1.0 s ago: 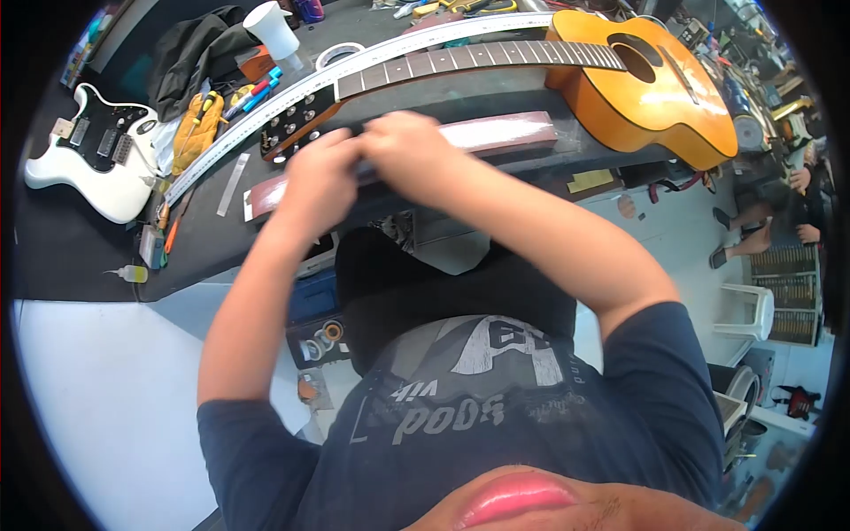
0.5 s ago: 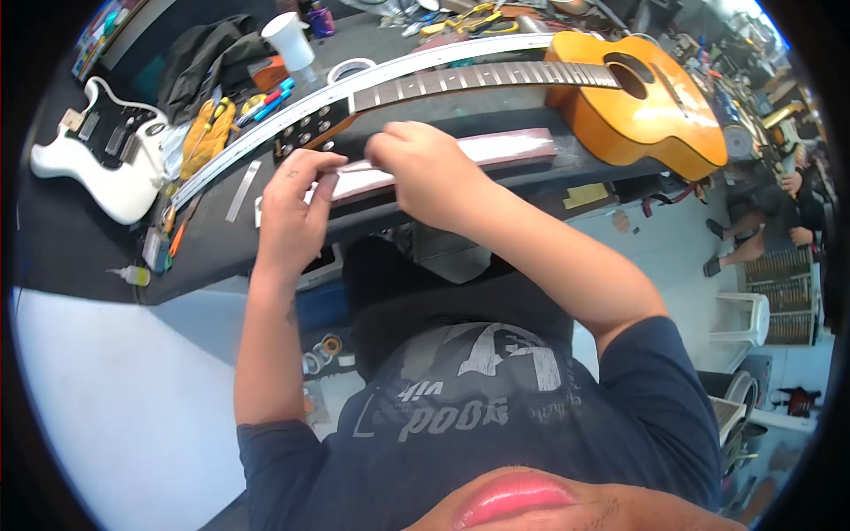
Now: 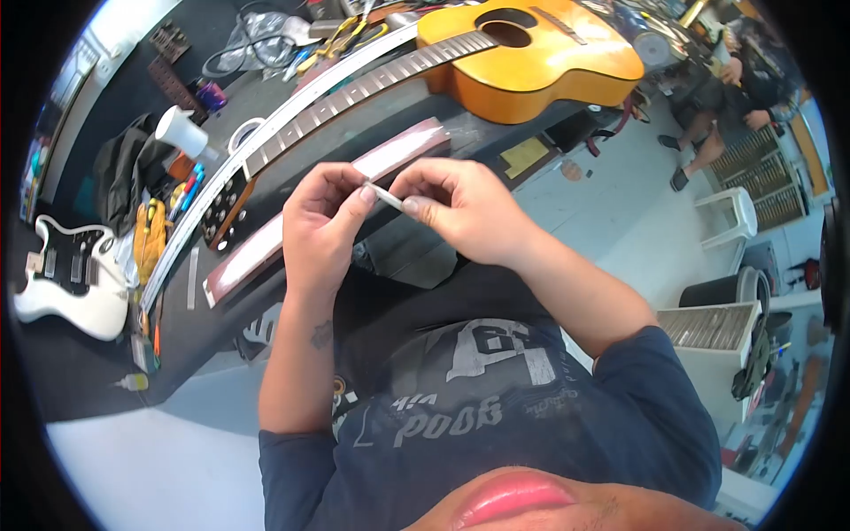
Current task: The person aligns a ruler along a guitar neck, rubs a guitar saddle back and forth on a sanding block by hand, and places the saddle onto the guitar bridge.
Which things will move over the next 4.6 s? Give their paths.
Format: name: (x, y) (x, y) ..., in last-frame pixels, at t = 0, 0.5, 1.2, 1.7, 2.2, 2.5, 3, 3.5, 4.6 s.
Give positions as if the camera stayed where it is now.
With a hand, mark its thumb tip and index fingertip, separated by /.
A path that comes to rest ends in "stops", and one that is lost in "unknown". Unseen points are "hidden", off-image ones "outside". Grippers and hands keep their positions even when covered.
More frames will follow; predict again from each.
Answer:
small white guitar saddle: (386, 196) (557, 20) (554, 20) (555, 21) (558, 21) (557, 20) (559, 22) (562, 23) (549, 17)
left hand: (370, 192)/(365, 178) (494, 198)/(499, 187) (479, 224)/(473, 224) (472, 227)/(468, 228) (473, 228)/(466, 230) (467, 231)/(466, 232) (467, 233)/(464, 234) (463, 239)/(471, 234) (468, 239)/(475, 235)
right hand: (405, 208)/(397, 201) (568, 34)/(568, 25) (566, 23)/(559, 18) (564, 24)/(559, 18) (565, 26)/(568, 26) (566, 27)/(568, 27) (565, 26)/(565, 26) (569, 26)/(567, 21) (563, 25)/(577, 26)

